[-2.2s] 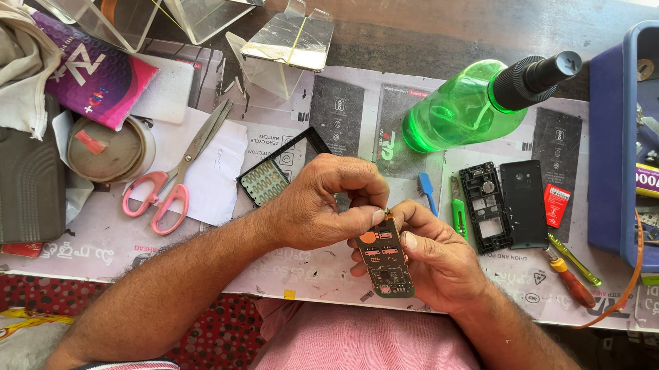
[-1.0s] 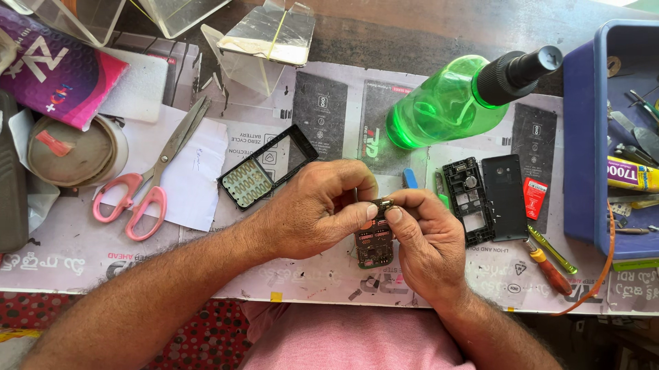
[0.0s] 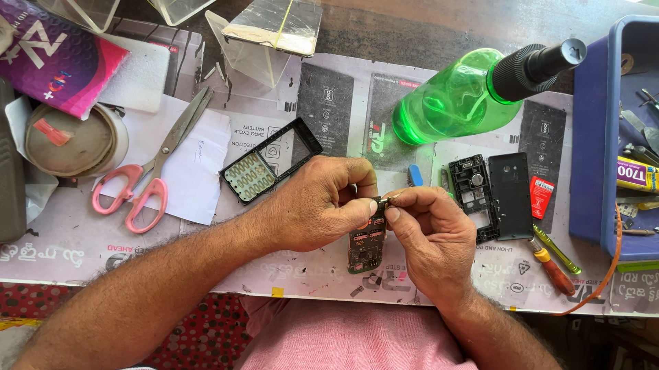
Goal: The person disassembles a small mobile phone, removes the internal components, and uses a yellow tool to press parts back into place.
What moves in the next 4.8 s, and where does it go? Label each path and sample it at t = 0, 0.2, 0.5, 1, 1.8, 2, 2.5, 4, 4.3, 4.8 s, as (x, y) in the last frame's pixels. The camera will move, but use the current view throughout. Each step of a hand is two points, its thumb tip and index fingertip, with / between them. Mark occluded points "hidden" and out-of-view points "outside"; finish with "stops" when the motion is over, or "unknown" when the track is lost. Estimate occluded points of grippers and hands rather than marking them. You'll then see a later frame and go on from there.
right hand: (395, 215)/(396, 201) (393, 214)/(395, 200) (393, 212)/(396, 201) (392, 213)/(399, 201) (387, 212)/(394, 198) (390, 212)/(400, 195) (391, 209)/(398, 191) (391, 207)/(403, 183) stops

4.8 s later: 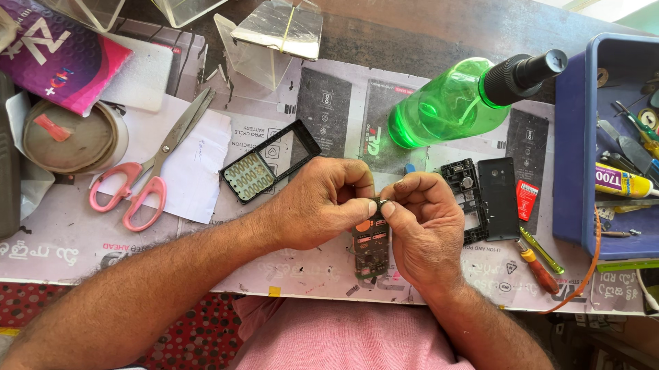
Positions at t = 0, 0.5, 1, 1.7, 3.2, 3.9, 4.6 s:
phone circuit board with screen: (371, 241) (372, 233) (373, 237) (395, 206) (373, 181) (365, 193) (361, 197)
red phone battery: (526, 199) (526, 199) (526, 199) (526, 199) (526, 199) (512, 198) (456, 240)
left hand: (370, 208)/(360, 211) (371, 206)/(366, 207) (372, 212)/(366, 212) (367, 176)/(372, 159) (377, 184)/(372, 159) (376, 183)/(391, 166) (352, 178)/(373, 174)
right hand: (388, 208)/(402, 186) (390, 212)/(389, 197) (388, 211)/(388, 202) (429, 229)/(403, 209) (353, 220)/(377, 184) (524, 216)/(516, 177) (476, 250)/(491, 228)

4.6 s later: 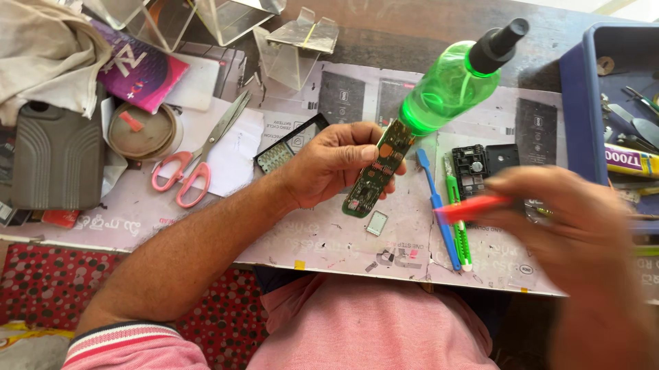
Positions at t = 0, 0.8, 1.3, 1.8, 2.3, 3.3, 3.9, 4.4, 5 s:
phone circuit board with screen: (379, 169) (366, 157) (367, 162) (369, 160) (366, 158) (371, 158) stops
red phone battery: (472, 209) (373, 150) (375, 155) (373, 160) (370, 160) (372, 166) stops
left hand: (370, 149)/(390, 151) (356, 132)/(370, 146) (361, 133)/(378, 145) (363, 132)/(379, 143) (360, 130)/(376, 140) (361, 136)/(376, 138) stops
right hand: (492, 218)/(504, 194) (375, 184)/(378, 148) (371, 189)/(382, 151) (372, 195)/(381, 155) (378, 186)/(381, 154) (379, 186)/(385, 161) (373, 196)/(389, 155) (372, 201)/(392, 152) (372, 206)/(411, 139)

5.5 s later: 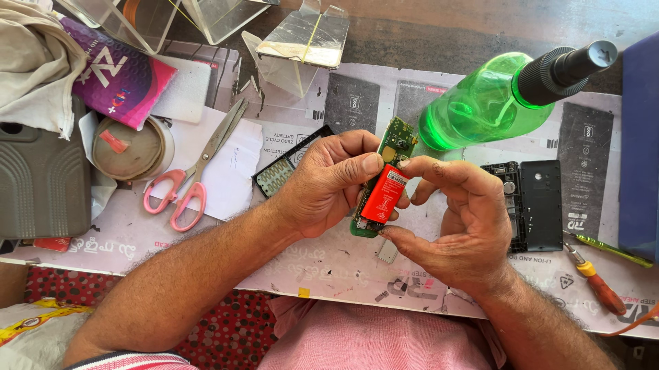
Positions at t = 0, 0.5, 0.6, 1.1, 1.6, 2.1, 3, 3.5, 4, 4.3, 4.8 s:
phone circuit board with screen: (382, 178) (382, 178) (382, 179) (386, 181) (385, 179) (385, 180) (381, 176) (382, 174) (384, 175) (385, 168) (392, 161)
red phone battery: (384, 194) (384, 194) (385, 194) (388, 196) (387, 194) (388, 193) (384, 188) (384, 188) (386, 192) (389, 184) (397, 179)
left hand: (371, 157)/(389, 155) (372, 154)/(390, 155) (374, 155)/(392, 156) (381, 161)/(395, 163) (383, 158)/(394, 161) (381, 158)/(393, 161) (375, 150)/(387, 159) (372, 149)/(387, 155) (375, 152)/(391, 153) (370, 144)/(389, 153) (378, 174)/(397, 156)
right hand: (385, 235)/(438, 167) (386, 237)/(443, 169) (389, 234)/(442, 166) (382, 223)/(439, 166) (382, 216)/(445, 172) (383, 215)/(447, 170) (396, 221)/(439, 170) (390, 229)/(436, 172) (384, 229)/(438, 174) (390, 221)/(449, 168) (393, 216)/(455, 162)

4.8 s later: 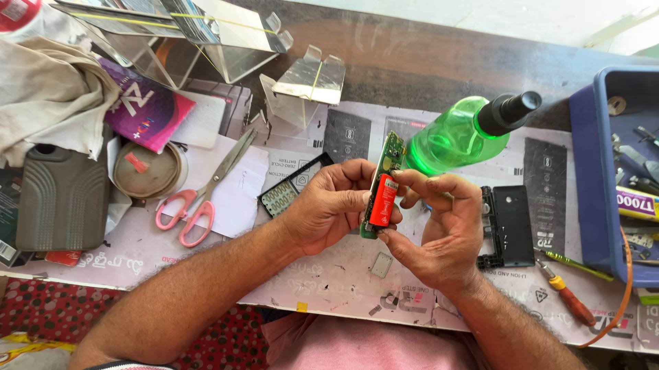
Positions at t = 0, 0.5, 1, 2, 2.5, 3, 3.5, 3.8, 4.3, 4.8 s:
phone circuit board with screen: (380, 185) (382, 188) (385, 179) (390, 183) (401, 201) (398, 204) (404, 207) (396, 201) stops
yellow-green precision screwdriver: (577, 266) (577, 266) (577, 266) (577, 266) (577, 266) (577, 266) (569, 246) (563, 230) (464, 270) (448, 263)
left hand: (369, 196)/(384, 182) (372, 196)/(370, 187) (380, 194)/(369, 185) (385, 197)/(373, 196) (396, 215)/(387, 208) (392, 218)/(385, 211) (394, 219)/(386, 214) (386, 216)/(376, 212) (382, 212)/(372, 208) (379, 210)/(374, 208)
right hand: (382, 234)/(431, 185) (382, 237)/(426, 183) (392, 224)/(410, 176) (419, 285)/(420, 280) (444, 284)/(449, 267) (565, 278)/(574, 272) (579, 248)/(578, 254) (567, 233)/(584, 219) (432, 269)/(421, 254) (417, 248)/(423, 237)

